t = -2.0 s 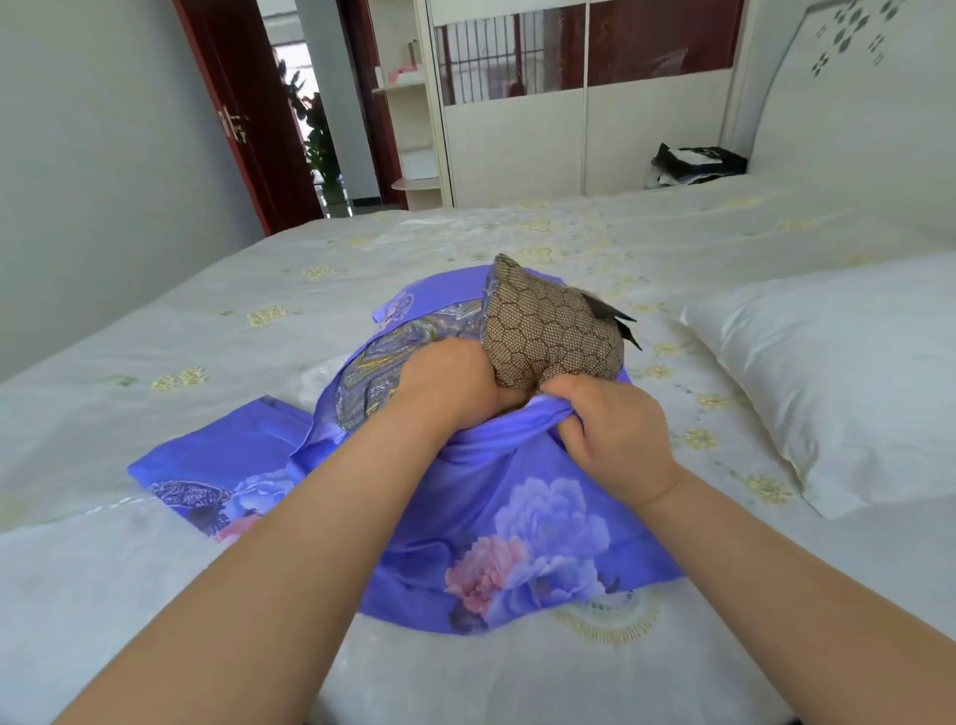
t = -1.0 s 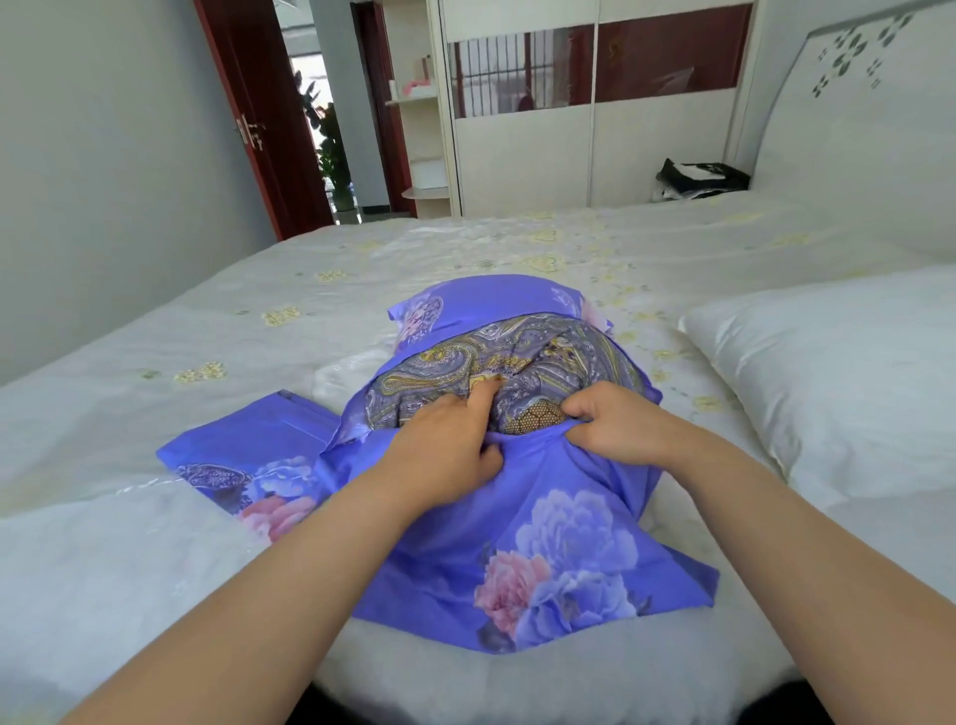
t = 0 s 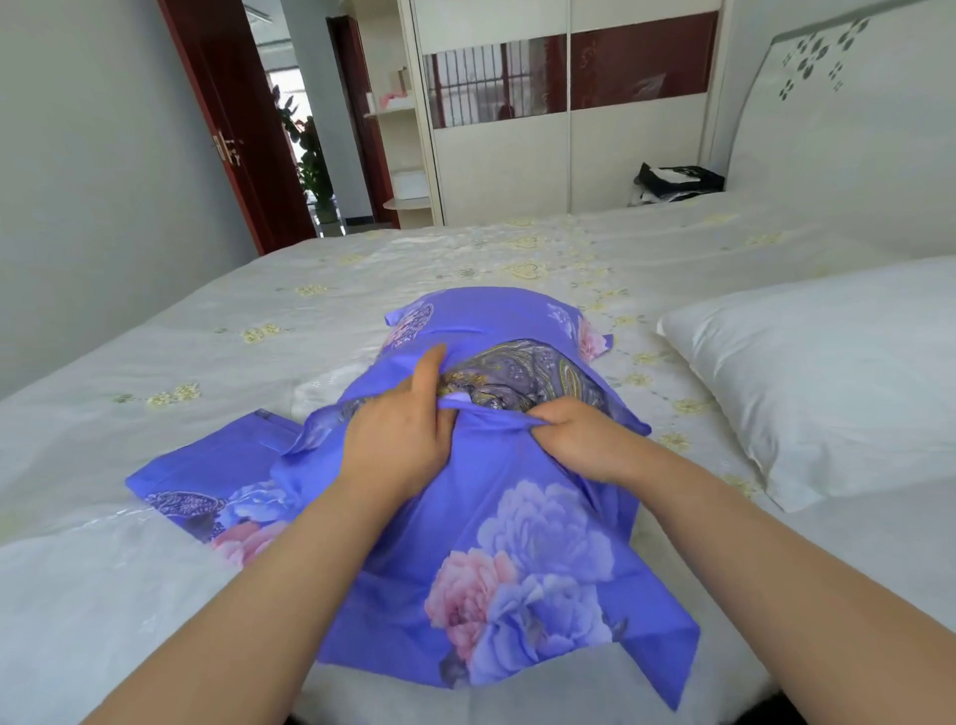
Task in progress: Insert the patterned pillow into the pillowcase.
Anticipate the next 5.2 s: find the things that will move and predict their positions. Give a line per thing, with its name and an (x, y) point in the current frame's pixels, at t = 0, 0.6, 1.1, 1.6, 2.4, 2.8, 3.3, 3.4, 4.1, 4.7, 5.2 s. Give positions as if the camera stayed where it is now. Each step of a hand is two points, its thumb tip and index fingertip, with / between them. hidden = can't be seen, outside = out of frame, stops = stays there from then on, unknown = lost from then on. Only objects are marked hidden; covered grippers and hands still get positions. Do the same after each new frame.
purple floral pillowcase: (485, 456) (495, 448) (490, 452) (475, 451) (474, 455) (442, 428) (432, 443) (437, 446) stops
left hand: (444, 392)/(436, 347) (488, 384)/(456, 418) (446, 403)/(429, 396) (419, 430)/(422, 440) (391, 427)/(378, 451) (347, 408)/(328, 404) (508, 507)/(495, 458) (508, 500)/(499, 461) (521, 513)/(516, 491) (478, 494)/(484, 505) (544, 565)/(544, 519)
right hand: (524, 429)/(534, 451) (556, 378)/(549, 374) (533, 389)/(506, 364) (520, 417)/(530, 438) (542, 432)/(551, 433) (521, 394)/(541, 366) (574, 455)/(584, 459) (566, 499)/(596, 492) (586, 538)/(596, 554) (561, 588)/(547, 522) (609, 588)/(629, 621)

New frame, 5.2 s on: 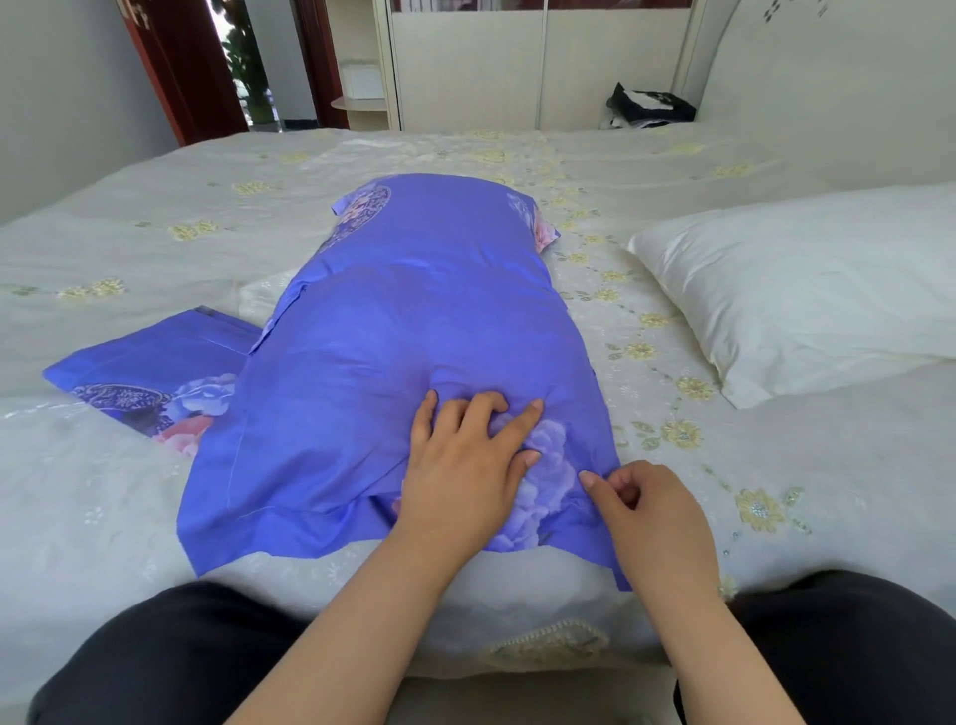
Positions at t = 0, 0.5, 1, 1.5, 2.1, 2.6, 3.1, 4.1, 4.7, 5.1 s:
purple floral pillowcase: (418, 341) (421, 341) (427, 339) (426, 326) (438, 331) (436, 338) (431, 334) (478, 341) (482, 323) (467, 327)
left hand: (527, 448)/(526, 409) (538, 446)/(518, 465) (488, 378)/(494, 408) (520, 376)/(513, 393) (535, 401)/(512, 367) (503, 332)/(487, 350) (485, 316)/(468, 350) (345, 428)/(346, 435) (388, 384)/(377, 390) (424, 498)/(422, 450)
right hand: (587, 468)/(604, 496) (575, 447)/(578, 446) (550, 466)/(529, 411) (513, 438)/(519, 399) (555, 508)/(584, 504) (564, 422)/(591, 431) (550, 369)/(568, 387) (418, 421)/(452, 432) (441, 331)/(457, 334) (411, 356)/(434, 374)

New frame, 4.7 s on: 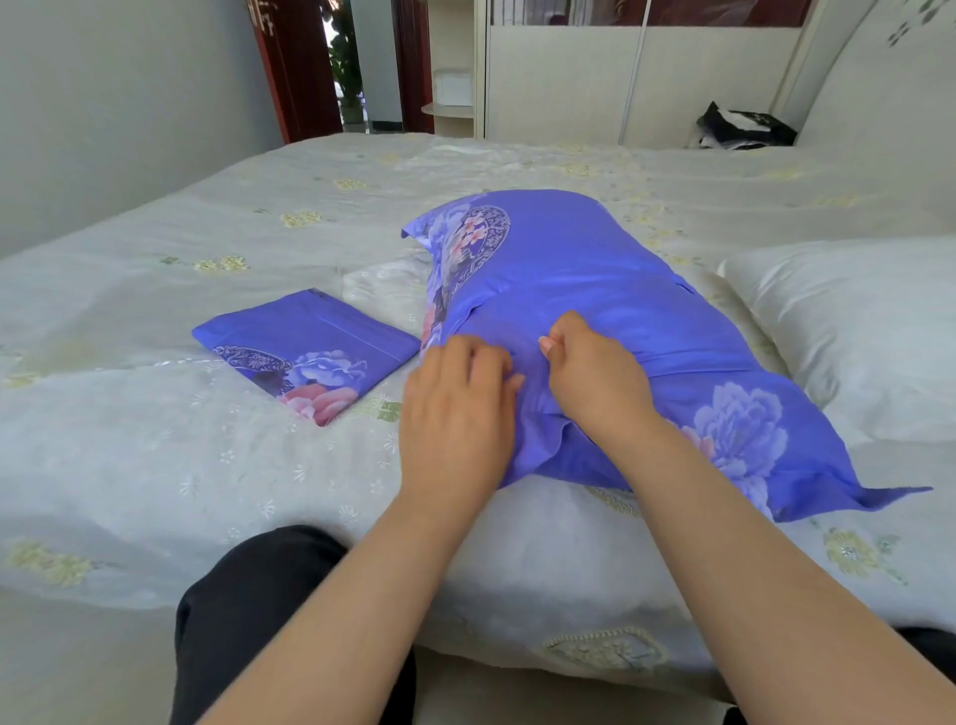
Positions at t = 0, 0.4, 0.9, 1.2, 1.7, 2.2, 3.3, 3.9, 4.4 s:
purple floral pillowcase: (590, 329) (573, 331) (559, 317) (566, 316) (552, 327) (549, 346) (544, 374) (565, 373) (572, 363)
left hand: (501, 374)/(488, 379) (514, 484)/(516, 440) (553, 483)/(525, 388) (527, 455)/(507, 367) (454, 474)/(466, 460) (430, 470)/(445, 462) (409, 422)/(419, 421) (397, 410)/(402, 371) (560, 323)/(567, 307)
right hand: (547, 333)/(559, 337) (520, 353)/(537, 372) (530, 304)/(554, 307) (527, 274)/(544, 279) (513, 301)/(532, 304) (456, 345)/(491, 312) (506, 264)/(532, 250) (610, 335)/(632, 317) (643, 333)/(663, 316)

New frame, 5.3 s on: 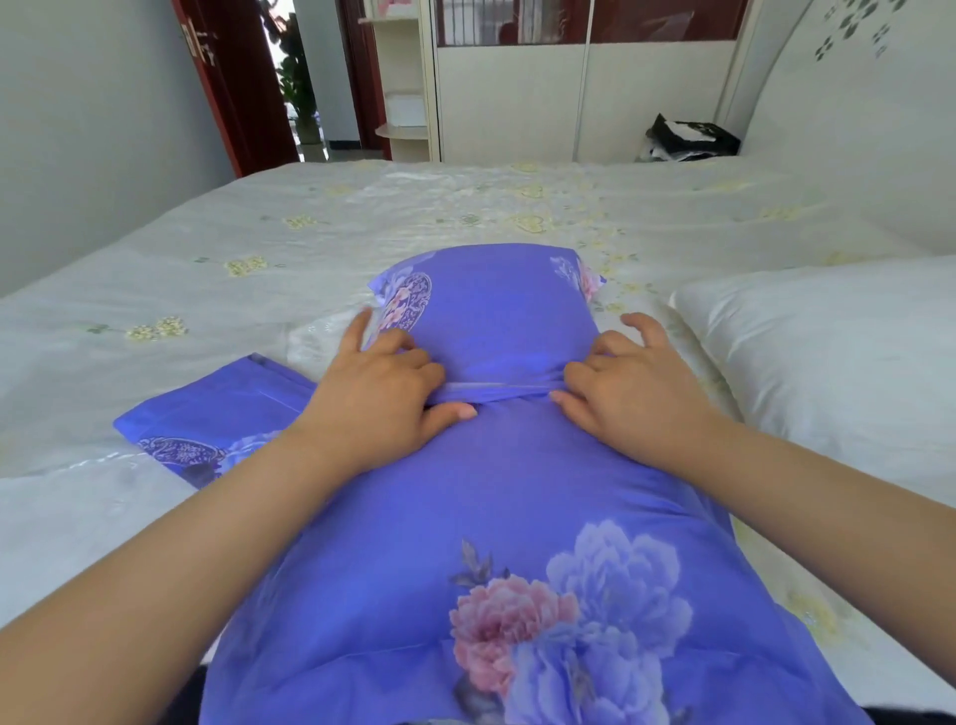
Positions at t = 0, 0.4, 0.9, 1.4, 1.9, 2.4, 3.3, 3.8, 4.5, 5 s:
brown and gray patterned pillow: hidden hidden hidden (499, 329) (520, 333) (543, 338) hidden hidden hidden (528, 329)
left hand: (453, 399)/(412, 399) (400, 357)/(399, 372) (417, 352)/(441, 311) (398, 347)/(396, 343) (395, 387)/(393, 382) (383, 374)/(375, 371) (350, 384)/(350, 373) (387, 353)/(372, 334) (433, 346)/(442, 338) (404, 342)/(402, 334)
right hand: (568, 388)/(598, 390) (535, 365)/(537, 365) (504, 356)/(512, 357) (533, 343)/(553, 340) (558, 361)/(574, 369) (629, 382)/(616, 378) (635, 366)/(628, 367) (598, 369)/(585, 344) (575, 350)/(583, 355) (572, 348)/(562, 316)

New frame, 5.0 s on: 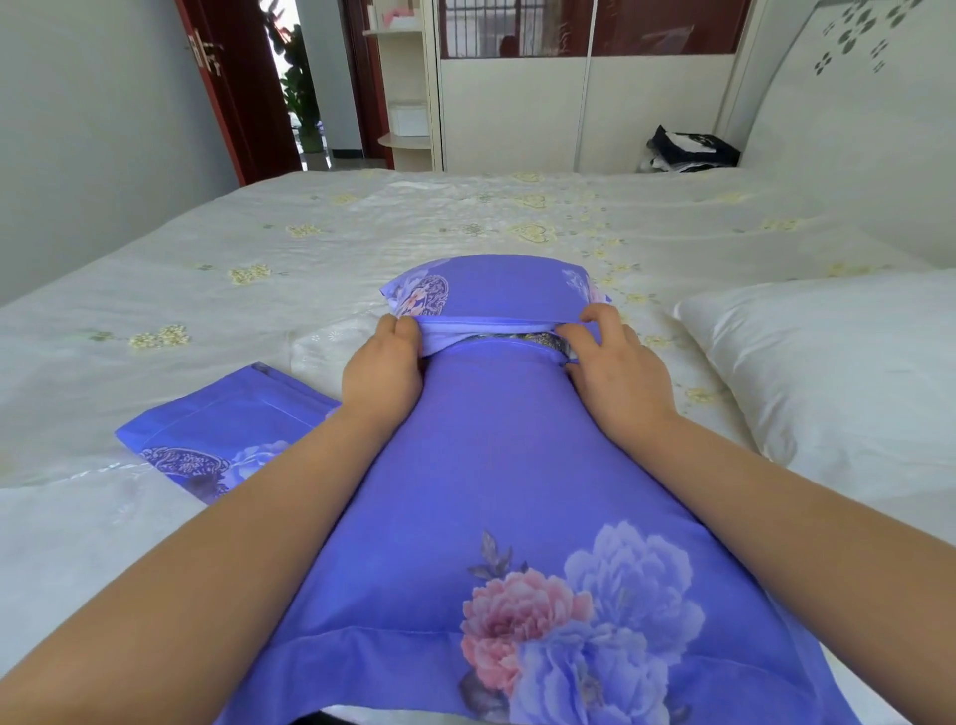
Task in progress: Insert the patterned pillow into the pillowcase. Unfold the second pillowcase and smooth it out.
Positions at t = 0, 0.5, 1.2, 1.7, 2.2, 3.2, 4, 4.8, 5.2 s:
purple floral pillowcase: (500, 433) (508, 430) (517, 454) (513, 462) (518, 462) (476, 349) (324, 258) stops
second purple floral pillowcase: (224, 428) (224, 428) (224, 428) (224, 428) (224, 428) (224, 428) (216, 413) (357, 477) (355, 479)
left hand: (409, 353)/(408, 344) (417, 318)/(418, 325) (363, 384)/(366, 384) (332, 436)/(327, 431) (483, 328)/(493, 296) (370, 316)/(403, 330) (385, 403)/(363, 385) (444, 475)/(443, 467) (445, 489)/(452, 506)
right hand: (579, 360)/(568, 328) (589, 313)/(591, 305) (685, 380)/(671, 364) (695, 436)/(697, 461) (562, 340)/(543, 310) (489, 207)/(481, 215) (400, 374)/(415, 341) (463, 480)/(454, 478) (446, 487)/(447, 507)

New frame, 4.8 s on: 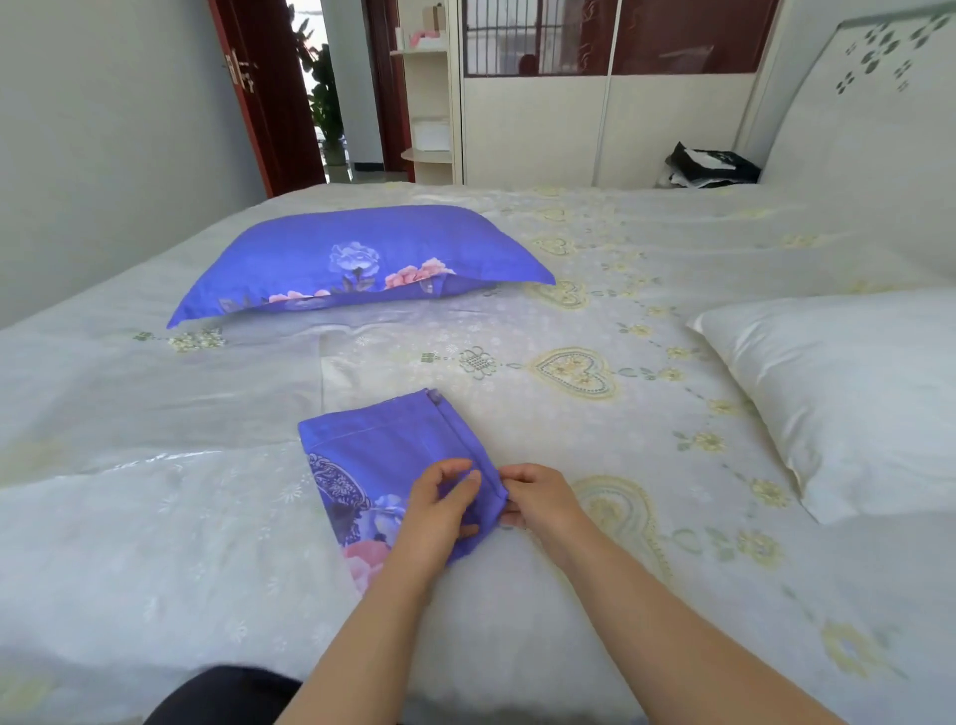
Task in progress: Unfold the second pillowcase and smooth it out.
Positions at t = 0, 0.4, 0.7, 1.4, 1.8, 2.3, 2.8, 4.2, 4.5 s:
second purple floral pillowcase: (396, 475) (394, 477) (402, 474) (496, 452) (476, 494) (474, 483) (463, 477) (443, 461) (441, 460)
left hand: (476, 478)/(475, 470) (476, 492)/(483, 508) (497, 510)/(490, 522) (416, 449)/(429, 450) (231, 427)/(232, 437) (495, 603)/(461, 561) (171, 483)/(187, 461) (318, 401)/(302, 376) (460, 462)/(439, 458)
right hand: (493, 484)/(484, 482) (477, 490)/(478, 508) (473, 469)/(500, 500) (649, 385)/(637, 389) (752, 392)/(750, 394) (543, 462)/(557, 462) (627, 420)/(603, 439) (508, 447)/(521, 408) (494, 500)/(500, 467)

